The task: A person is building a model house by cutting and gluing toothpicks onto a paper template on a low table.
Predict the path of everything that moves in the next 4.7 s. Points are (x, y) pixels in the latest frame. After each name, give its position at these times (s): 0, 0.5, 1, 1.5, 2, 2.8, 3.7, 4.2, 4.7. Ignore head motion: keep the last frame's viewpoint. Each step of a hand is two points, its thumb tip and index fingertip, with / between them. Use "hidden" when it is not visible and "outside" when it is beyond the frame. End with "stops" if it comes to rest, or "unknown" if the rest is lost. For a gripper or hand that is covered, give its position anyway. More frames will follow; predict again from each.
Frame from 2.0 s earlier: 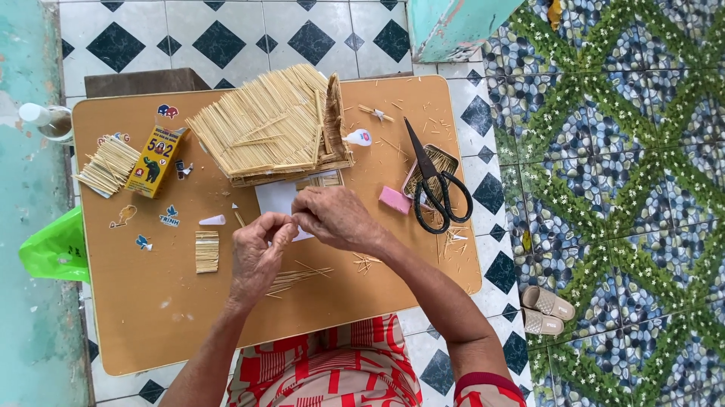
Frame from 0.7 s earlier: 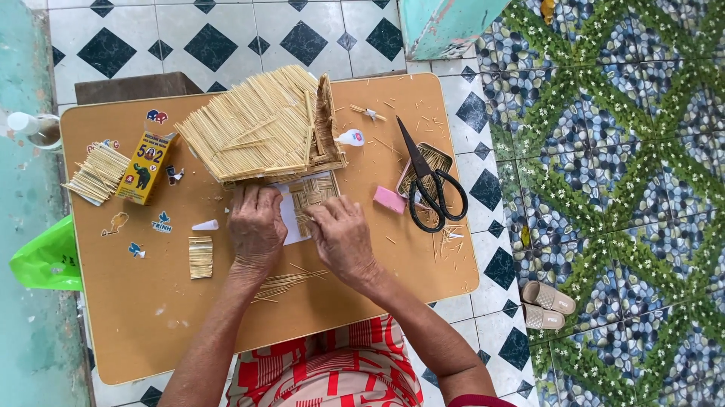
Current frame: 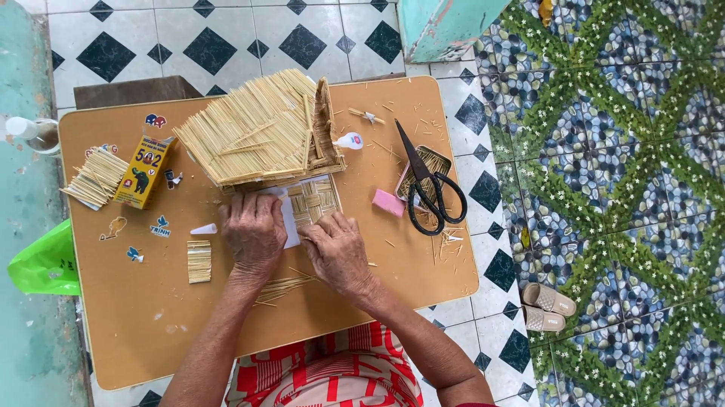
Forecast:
left hand: (278, 199)/(273, 202) (266, 199)/(269, 210) (265, 202)/(268, 212) (265, 202)/(268, 212) (270, 205)/(267, 206) (271, 214)/(269, 213) (269, 218)/(266, 208) stops
right hand: (303, 239)/(300, 233) (305, 242)/(301, 237) (305, 243)/(302, 240) (305, 243)/(303, 241) (303, 241)/(302, 238) (302, 232)/(299, 228) (292, 220)/(273, 202) (303, 218)/(287, 205) (290, 216)/(280, 207)

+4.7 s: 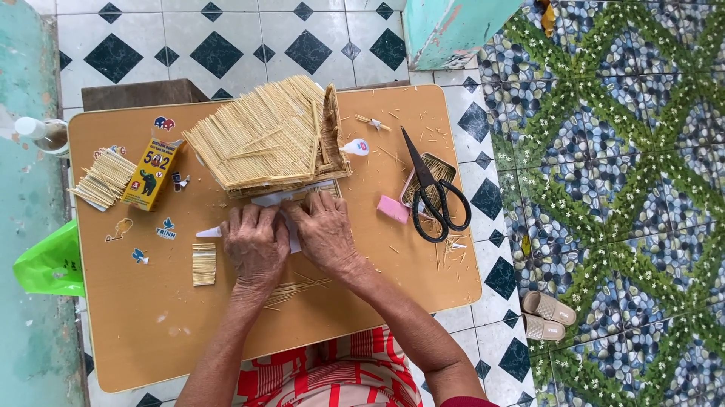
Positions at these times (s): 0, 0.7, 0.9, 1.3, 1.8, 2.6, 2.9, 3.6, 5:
right hand: (297, 218)/(287, 210) (301, 226)/(292, 213) (302, 226)/(294, 214) (308, 219)/(298, 211) (325, 226)/(310, 208) (304, 219)/(286, 203) (300, 221)/(283, 205) (300, 216)/(287, 203) (356, 240)/(348, 227)

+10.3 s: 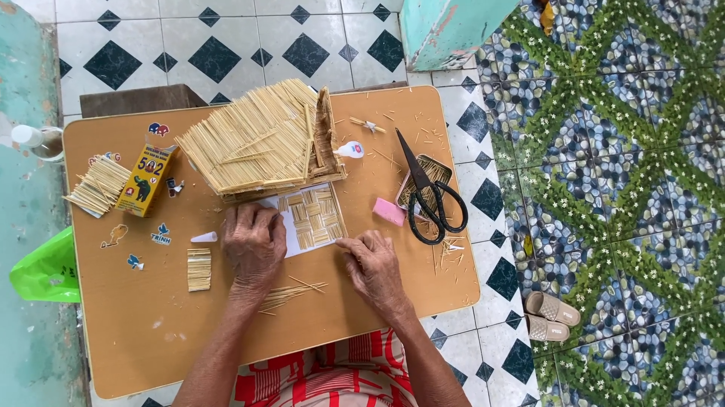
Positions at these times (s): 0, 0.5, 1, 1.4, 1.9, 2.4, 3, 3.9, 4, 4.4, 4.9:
left hand: (276, 217)/(275, 215) (276, 224)/(277, 225) (271, 270)/(271, 262) (282, 274)/(283, 266) (292, 270)/(295, 271) (278, 254)/(279, 248) (252, 267)/(252, 266) (246, 275)/(246, 264) (246, 269)/(247, 258) (276, 240)/(275, 226) (281, 247)/(282, 238)
right hand: (345, 255)/(337, 243) (359, 254)/(351, 241) (367, 255)/(364, 243) (366, 253)/(362, 244) (364, 251)/(359, 245) (366, 253)/(360, 245) (368, 276)/(360, 266) (348, 279)/(354, 261) (348, 280)/(353, 265) (351, 277)/(357, 271) (353, 275)/(360, 274)

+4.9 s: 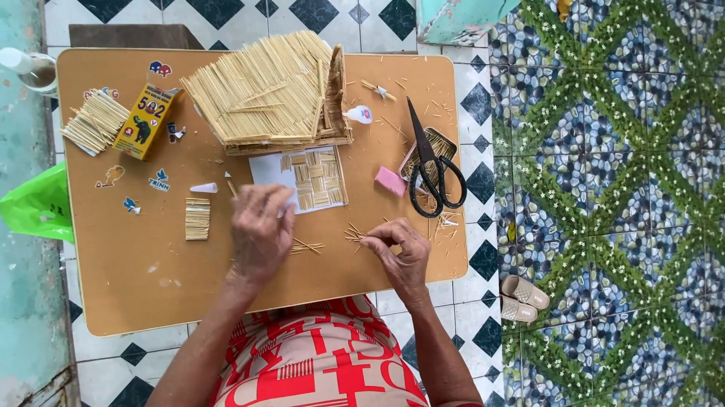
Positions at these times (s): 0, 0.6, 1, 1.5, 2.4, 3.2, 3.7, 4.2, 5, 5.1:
short toothpick piece: (361, 239) (313, 222) (311, 160) (317, 155) (312, 154) (303, 159) (295, 171) (295, 171) hidden hidden
left hand: (290, 202)/(292, 192) (309, 222)/(314, 228) (285, 195)/(286, 185) (281, 190)/(281, 175) (284, 200)/(288, 184) (278, 190)/(280, 179) (295, 174)/(293, 175) (291, 178)/(288, 182) (271, 161)/(272, 165) (269, 161)/(271, 165)
right hand: (360, 238)/(367, 237) (316, 221)/(319, 216) (314, 161)/(313, 159) (322, 156)/(320, 155) (322, 155)/(319, 152) (309, 160)/(307, 160) (300, 171)/(299, 170) (303, 170)/(301, 171) (280, 216)/(278, 205) (282, 213)/(279, 202)

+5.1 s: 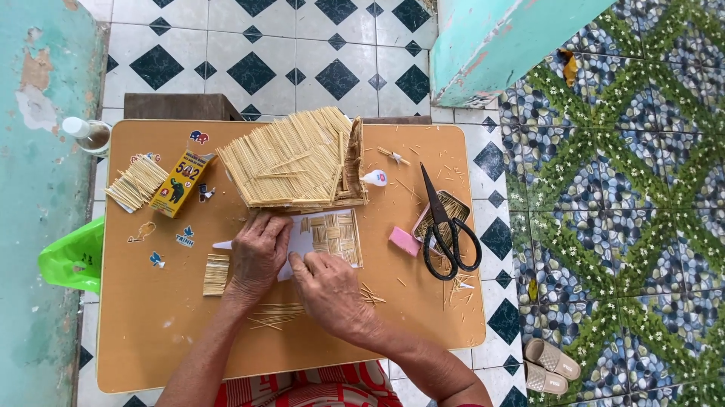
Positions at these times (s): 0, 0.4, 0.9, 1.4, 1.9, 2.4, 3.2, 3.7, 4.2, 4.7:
left hand: (288, 222)/(289, 226) (289, 226)/(290, 222) (288, 223)/(294, 215) (287, 223)/(294, 212) (289, 224)/(294, 212) (289, 224)/(292, 212) (284, 227)/(289, 215) (291, 244)/(294, 234) (291, 242)/(293, 234) (281, 244)/(282, 238)
right hand: (297, 272)/(295, 261) (308, 270)/(303, 248) stops

